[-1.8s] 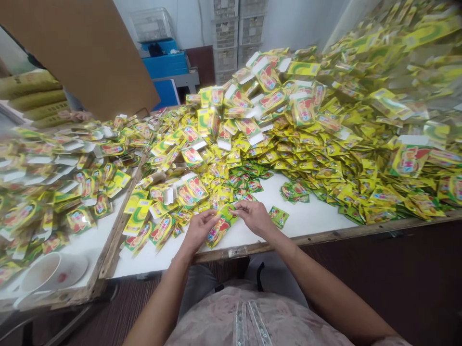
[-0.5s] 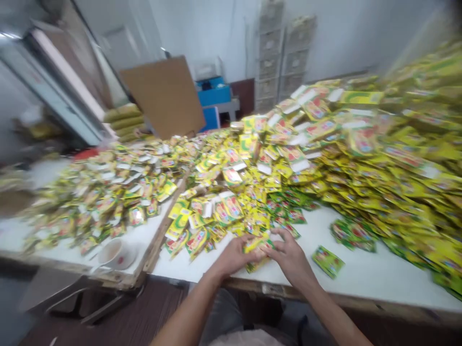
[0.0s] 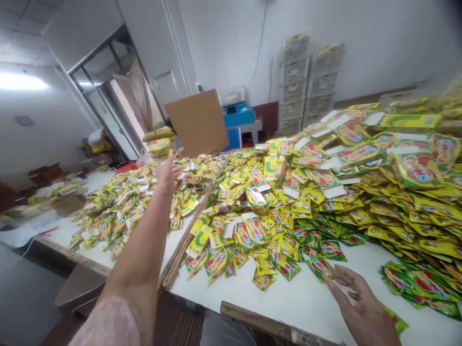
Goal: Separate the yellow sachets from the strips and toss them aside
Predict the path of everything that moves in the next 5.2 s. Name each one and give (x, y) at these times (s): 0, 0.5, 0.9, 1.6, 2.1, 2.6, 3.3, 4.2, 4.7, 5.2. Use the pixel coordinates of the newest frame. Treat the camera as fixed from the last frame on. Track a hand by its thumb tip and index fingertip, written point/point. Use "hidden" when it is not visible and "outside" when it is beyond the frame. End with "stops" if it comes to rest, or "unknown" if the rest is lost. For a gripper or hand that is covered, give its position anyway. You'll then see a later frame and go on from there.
green sachet: (396, 322) (361, 317) (364, 303) (362, 297) (331, 292) (327, 291) (344, 286) hidden hidden hidden
yellow sachet: hidden (293, 249) (293, 250) (306, 276) (302, 282) (305, 282) hidden hidden hidden hidden
yellow-green carton: (250, 232) (250, 232) (250, 232) (250, 232) (250, 232) (257, 237) (299, 290) (295, 299) (272, 279) hidden
left hand: (182, 154)/(176, 157) (279, 254)/(274, 260) (294, 258)/(287, 241) (307, 274)/(296, 262) (310, 280)/(293, 272) (261, 246)/(252, 244) (294, 283)/(290, 280) (300, 287)/(298, 282) (276, 277)/(271, 270) (257, 229)/(253, 231)
right hand: (334, 279)/(338, 268) (344, 304)/(342, 281) (347, 302)/(345, 297) (335, 290)/(343, 285) (309, 287)/(314, 281) (315, 286)/(320, 283) (320, 282)/(312, 270) (314, 293)/(305, 270) (349, 272)/(347, 262) (333, 283)/(322, 273)

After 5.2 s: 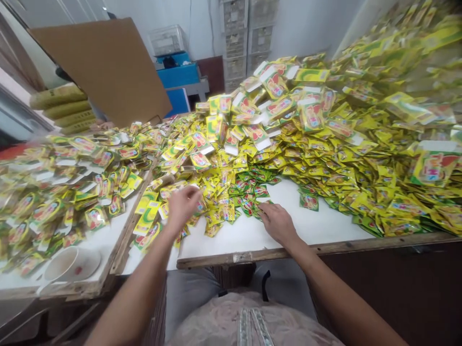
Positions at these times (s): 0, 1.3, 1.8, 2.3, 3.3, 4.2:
left hand: (201, 189)/(199, 192) (240, 224)/(236, 219) (138, 235)/(141, 227) (110, 254)/(115, 254) (220, 228)/(222, 221) (118, 241)/(115, 240)

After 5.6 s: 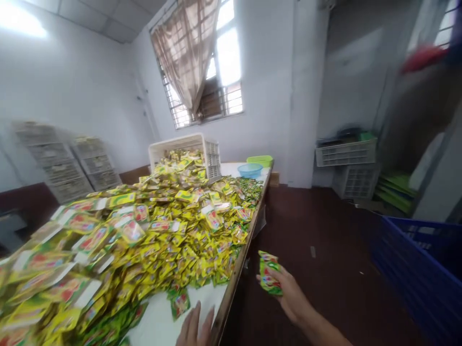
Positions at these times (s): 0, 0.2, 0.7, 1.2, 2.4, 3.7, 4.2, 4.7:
strip of green sachets: (270, 273) (292, 293) hidden hidden hidden hidden hidden hidden
right hand: (262, 275)/(262, 272) (285, 286)/(289, 289) unknown

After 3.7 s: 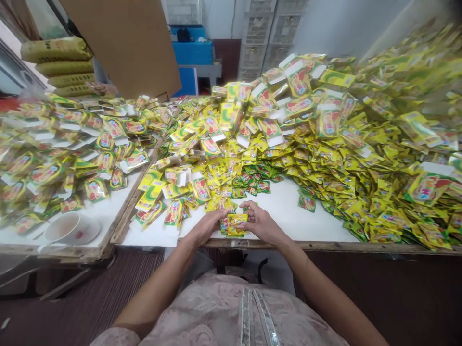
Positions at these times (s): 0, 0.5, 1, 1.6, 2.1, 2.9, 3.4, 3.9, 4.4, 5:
yellow-green carton: (174, 212) (174, 212) (185, 201) (225, 214) (225, 219) (224, 226) (225, 230) hidden hidden hidden
green sachet: (228, 226) (218, 220) (243, 222) (247, 218) (244, 211) hidden hidden hidden hidden hidden
yellow sachet: (238, 223) (230, 218) (247, 210) (254, 208) (246, 204) hidden hidden hidden hidden hidden
yellow-green carton: (151, 195) (151, 195) (151, 195) (151, 195) (151, 195) (151, 195) (151, 195) (151, 195) (152, 181) (223, 212)
green sachet: hidden hidden hidden hidden hidden hidden hidden (244, 223) (245, 225) (240, 201)
left hand: (231, 214)/(234, 217) (209, 208)/(204, 203) (187, 193)/(178, 186) (228, 215)/(226, 209) (231, 215)/(231, 213) (228, 215)/(229, 213) (237, 235)/(237, 221) (136, 155)/(108, 144) (161, 191)/(148, 179) (223, 218)/(219, 209)
right hand: (237, 225)/(238, 210) (226, 219)/(224, 215) (237, 214)/(238, 211) (249, 208)/(251, 206) (241, 207)/(242, 207) (236, 215)/(235, 216) (231, 217)/(230, 217) (256, 205)/(256, 203) (244, 226)/(246, 213) (241, 199)/(249, 198)

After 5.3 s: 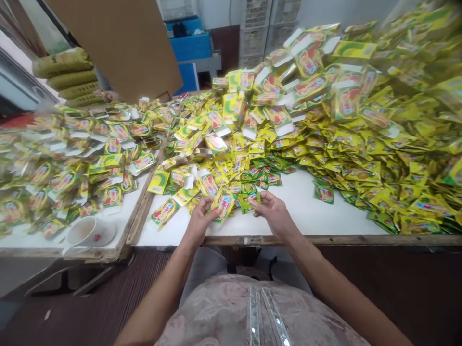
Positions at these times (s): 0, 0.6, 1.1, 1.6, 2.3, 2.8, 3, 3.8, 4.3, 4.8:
yellow-green carton: (222, 207) (231, 208) (232, 214) (220, 217) (196, 224) (210, 222) (211, 225) (216, 226) (221, 228) hidden
green sachet: (250, 200) (249, 212) (257, 199) (237, 204) hidden hidden hidden hidden hidden hidden
yellow sachet: hidden hidden hidden hidden (222, 202) (233, 207) (229, 212) hidden hidden hidden
left hand: (221, 208)/(215, 200) (229, 209)/(214, 186) (227, 212)/(225, 210) (216, 212)/(214, 209) (198, 218)/(195, 210) (213, 218)/(213, 209) (216, 221)/(217, 212) (221, 220)/(220, 213) (230, 221)/(229, 212) unknown
right hand: (249, 201)/(253, 199) (243, 212)/(248, 208) (252, 196)/(255, 193) (232, 205)/(237, 198) (229, 213)/(225, 212) (233, 203)/(226, 200) (232, 205)/(224, 206) (232, 216)/(236, 200) (227, 217)/(228, 204) (243, 210)/(235, 199)

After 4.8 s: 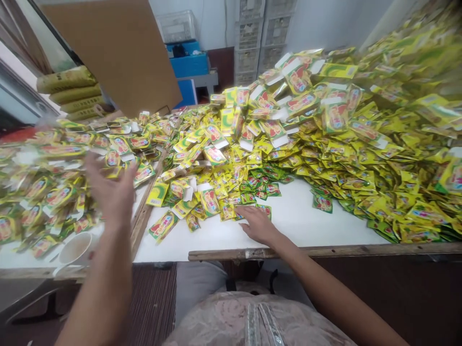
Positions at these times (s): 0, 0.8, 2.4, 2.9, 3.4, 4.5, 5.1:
yellow-green carton: (209, 200) (209, 200) (229, 219) (237, 227) (239, 229) (235, 232) hidden
green sachet: hidden (253, 239) (254, 200) (259, 206) (253, 212) hidden hidden
right hand: (244, 221)/(236, 211) (254, 241)/(255, 235) (247, 199)/(249, 198) (252, 211)/(249, 206) (248, 203)/(256, 206) (236, 229)/(239, 232) (281, 179)/(274, 171)

